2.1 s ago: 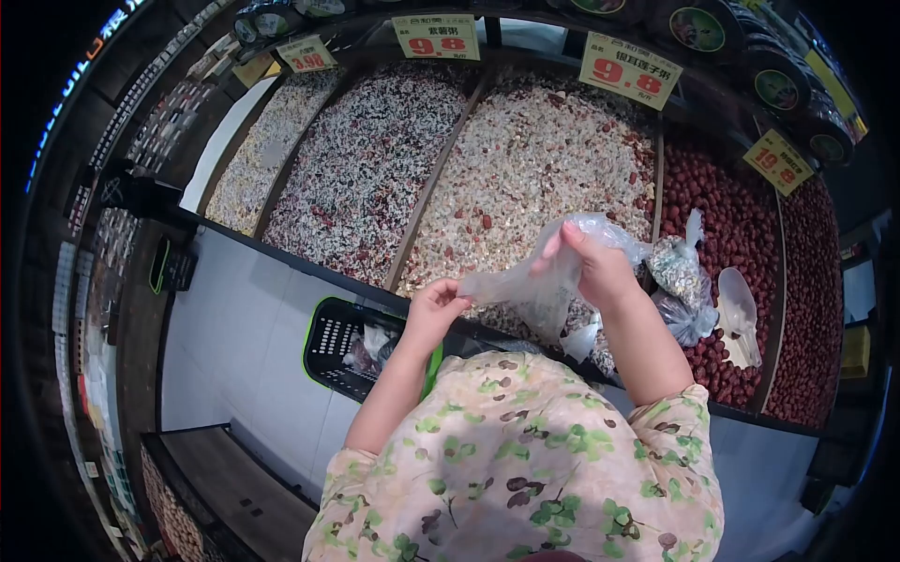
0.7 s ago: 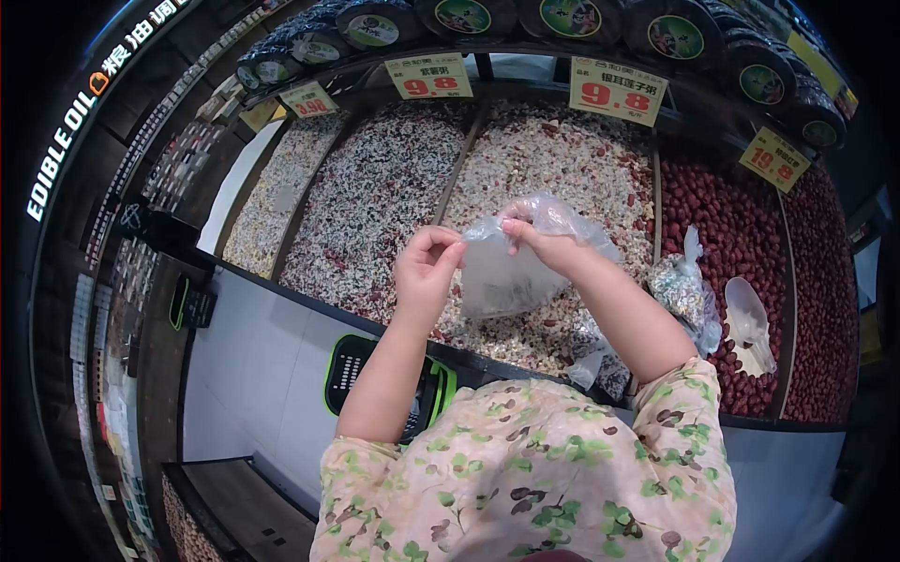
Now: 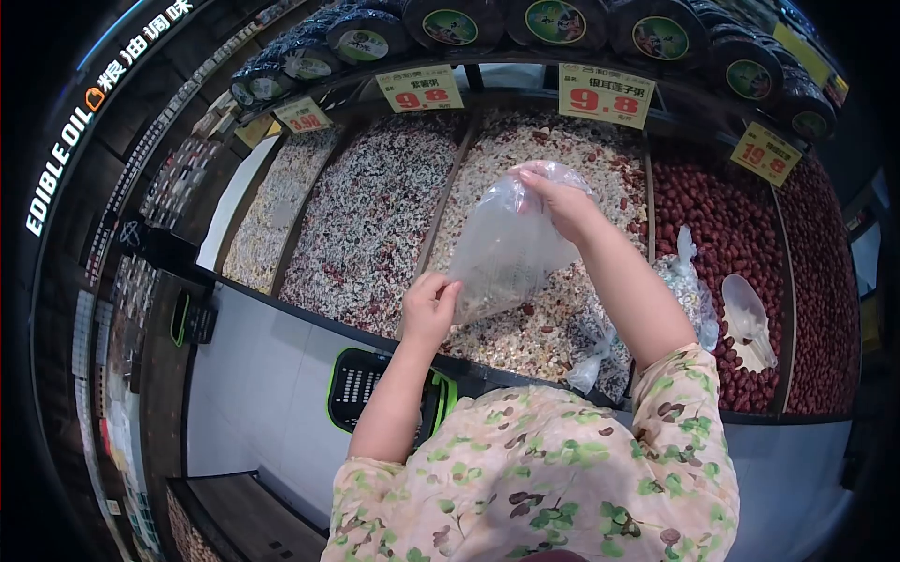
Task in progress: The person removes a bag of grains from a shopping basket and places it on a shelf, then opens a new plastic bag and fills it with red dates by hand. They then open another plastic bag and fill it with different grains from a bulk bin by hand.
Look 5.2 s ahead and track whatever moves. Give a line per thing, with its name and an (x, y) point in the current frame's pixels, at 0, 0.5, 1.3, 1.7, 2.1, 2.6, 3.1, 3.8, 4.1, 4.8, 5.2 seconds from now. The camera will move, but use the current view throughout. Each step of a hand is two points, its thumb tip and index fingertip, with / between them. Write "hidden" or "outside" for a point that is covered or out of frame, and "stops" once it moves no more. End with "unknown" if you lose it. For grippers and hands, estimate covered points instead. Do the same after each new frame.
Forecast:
empty clear plastic bag: (506, 246) (479, 217) (471, 174) (480, 180) (492, 187) (495, 230) (492, 230) (481, 217) (477, 217) (507, 242) (474, 203)
left hand: (456, 286)/(449, 289) (393, 216)/(394, 226) (359, 126)/(364, 141) (369, 144)/(358, 149) (379, 161)/(374, 171) (433, 199)/(432, 161) (405, 166)/(403, 172) (368, 146)/(366, 156) (363, 148)/(363, 159) (398, 155)/(404, 168) (313, 146)/(330, 159)
right hand: (521, 174)/(510, 173) (568, 171)/(554, 180) (587, 172)/(567, 177) (608, 177)/(584, 178) (618, 177)/(595, 178) (615, 189)/(589, 186) (616, 187)/(592, 186) (612, 181)/(588, 182) (624, 174)/(585, 174) (481, 234)/(453, 217) (579, 189)/(548, 185)

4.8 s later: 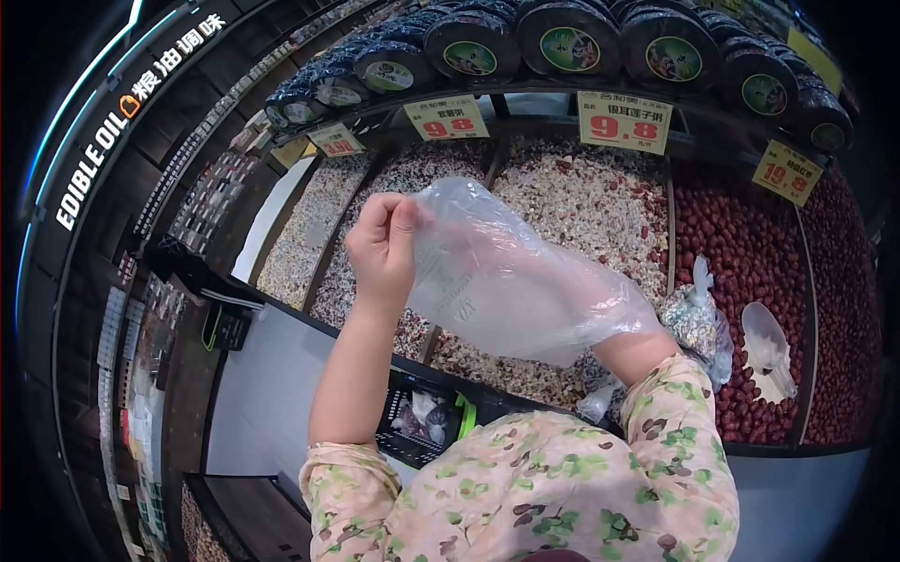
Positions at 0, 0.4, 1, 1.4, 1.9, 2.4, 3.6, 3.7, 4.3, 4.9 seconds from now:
empty clear plastic bag: (509, 278) (486, 239) (481, 253) (483, 286) (489, 284) (484, 298) (492, 353) (503, 370) (443, 370) (662, 190)
left hand: (406, 200)/(412, 211) (333, 187)/(349, 199) (358, 202)/(364, 202) (372, 217)/(370, 217) (376, 230)/(373, 227) (405, 271)/(402, 266) (428, 322)/(423, 317) (468, 376)/(463, 368) (272, 362)/(272, 353) (376, 367)/(380, 365)
right hand: (486, 270)/(464, 253) (591, 222)/(562, 218) (592, 259)/(578, 250) (609, 235)/(598, 237) (611, 240)/(607, 235) (559, 282)/(575, 212) (528, 396)/(514, 296) (507, 427)/(480, 317) (559, 341)/(546, 332) (736, 218)/(739, 195)

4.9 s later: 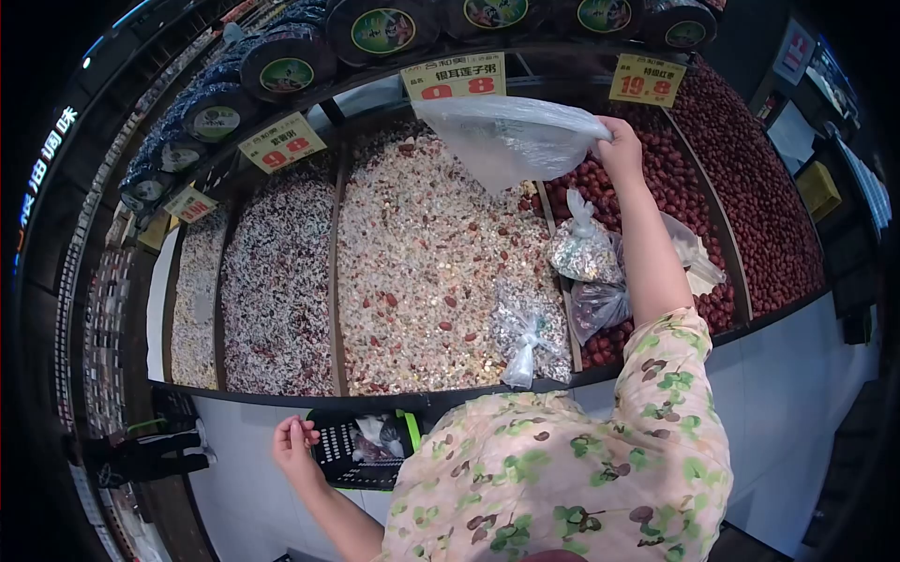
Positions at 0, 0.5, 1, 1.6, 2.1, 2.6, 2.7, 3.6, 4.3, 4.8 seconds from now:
empty clear plastic bag: (513, 138) (558, 150) (564, 158) stops
tied bag of light mixed grains: (581, 250) (581, 250) (581, 250) (571, 254) (533, 260) (404, 413) (365, 399) (316, 333) stops
tied bag of dark mixed grains: (530, 330) (530, 330) (530, 330) (530, 330) (530, 330) (530, 330) (530, 330) (511, 322) (516, 331) (401, 375)
left hand: (293, 423)/(296, 418) (314, 418)/(317, 414) (352, 401)/(355, 396) (365, 409)/(366, 402) (391, 398)/(405, 394) (384, 405)/(386, 383) (325, 391)/(339, 365) (364, 384)/(370, 379) (417, 373)/(429, 370) (354, 363)/(372, 345)
right hand: (599, 138)/(595, 115) (608, 169)/(619, 127) (549, 347)/(531, 318) (571, 241)/(584, 224) (534, 268)/(532, 249) (441, 410)/(417, 384) (461, 395)/(444, 370) (530, 352)/(511, 338) (519, 322)/(514, 315) (467, 401)/(445, 377)

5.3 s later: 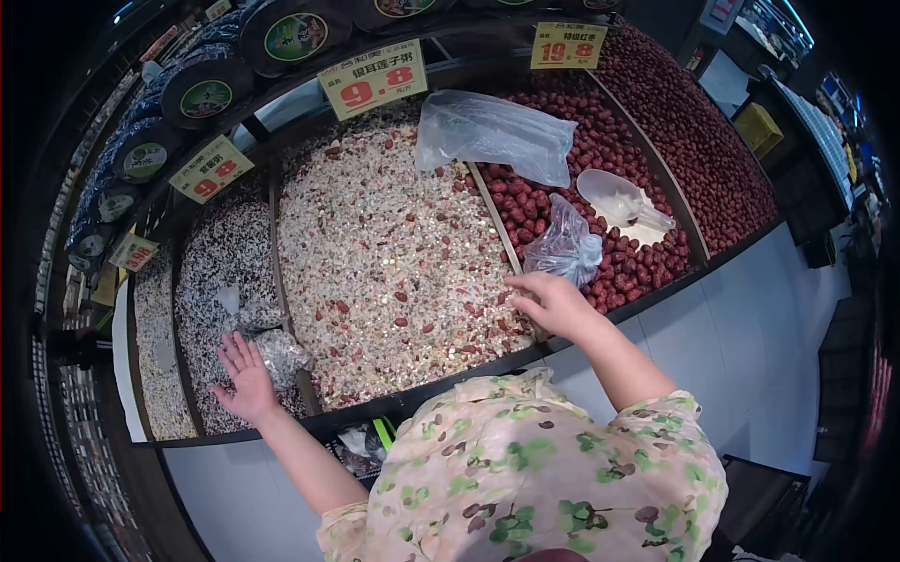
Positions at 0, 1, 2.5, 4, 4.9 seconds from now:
clear plastic bag of red dates: (562, 249) (462, 331) (443, 392) (411, 386) (415, 376)
left hand: (214, 380)/(227, 345) (380, 402)/(374, 376) (421, 392)/(415, 375) (380, 392)/(381, 385) (415, 402)/(410, 396)
right hand: (517, 304)/(511, 280) (491, 322)/(484, 288) (425, 369)/(417, 360) (436, 393)/(415, 377) (425, 365)/(404, 325)

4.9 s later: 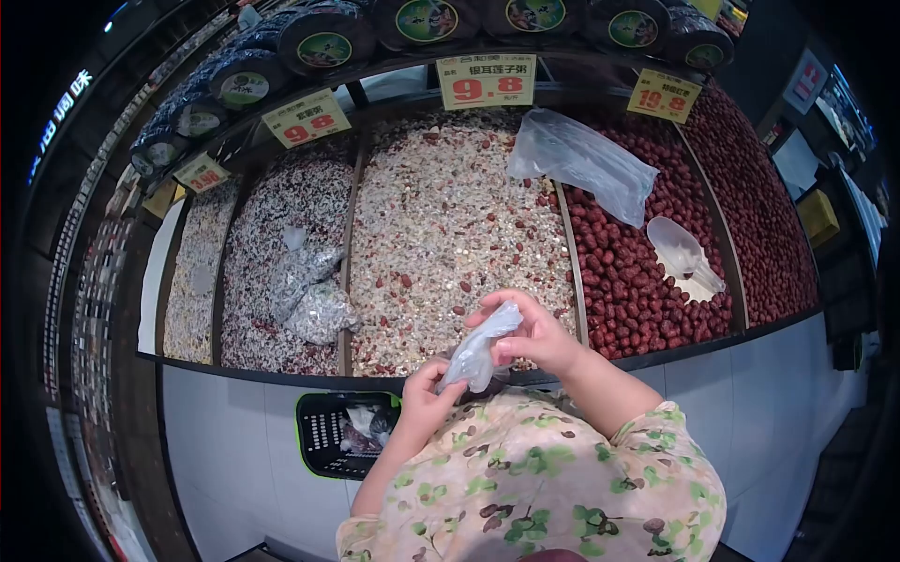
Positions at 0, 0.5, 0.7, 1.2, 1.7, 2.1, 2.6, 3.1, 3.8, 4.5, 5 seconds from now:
clear plastic bag of red dates: (478, 354) (453, 350) (441, 345) (463, 379) (447, 375) (447, 389) (461, 374) (476, 372) (557, 348) (664, 273) (677, 263)
left hand: (463, 383)/(459, 376) (410, 362)/(409, 361) (394, 359)/(395, 361) (453, 384)/(442, 362) (410, 369)/(411, 352) (388, 366)/(397, 362) (421, 394)/(424, 387) (405, 370)/(430, 357) (537, 353)/(561, 314) (635, 253)/(634, 236) (670, 252)/(659, 220)
right hand: (498, 342)/(485, 302) (492, 347)/(483, 353) (496, 333)/(485, 346) (459, 387)/(462, 370) (479, 364)/(472, 342) (479, 377)/(467, 365) (493, 335)/(472, 338) (535, 335)/(531, 319) (545, 367)/(537, 341) (689, 249)/(677, 249) (674, 254)/(659, 252)

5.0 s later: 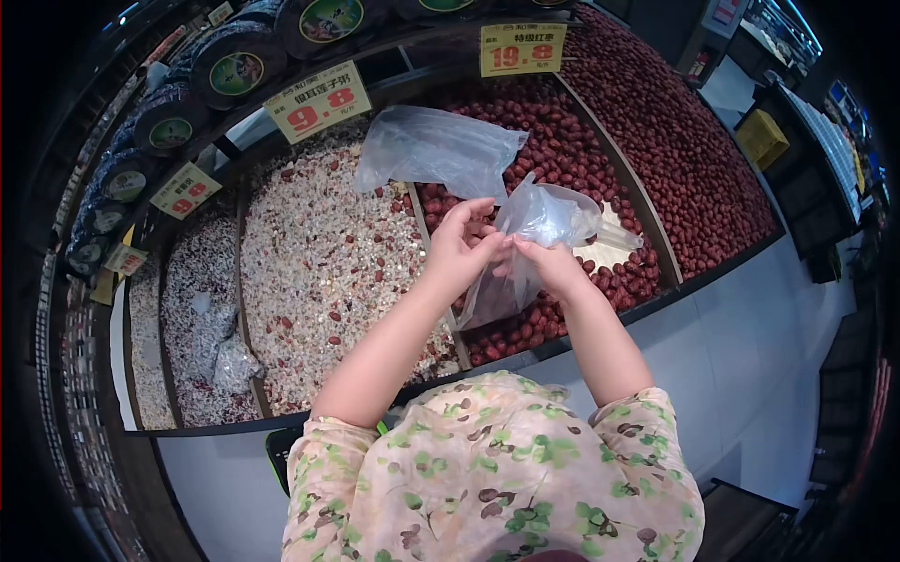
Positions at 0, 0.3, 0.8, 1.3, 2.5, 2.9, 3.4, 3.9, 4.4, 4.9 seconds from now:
clear plastic bag of red dates: (523, 246) (525, 236) (526, 221) (528, 219) (496, 275) (477, 317) (461, 333) (454, 369) (470, 348) (524, 306)
left hand: (504, 238)/(487, 202) (465, 281)/(458, 261) (427, 213)/(430, 213) (434, 164)/(440, 162) (430, 306)/(433, 291) (398, 316)/(408, 298) (388, 318)/(398, 305) (414, 395)/(423, 379) (400, 347)/(404, 331) (431, 349)/(435, 329)
right hand: (516, 237)/(502, 238) (551, 196)/(520, 200) (601, 202)/(582, 194) (571, 214)/(558, 207) (457, 353)/(449, 343) (511, 312)/(501, 307) (541, 398)/(521, 347) (507, 354)/(495, 332) (551, 348)/(529, 326) (606, 254)/(584, 247)

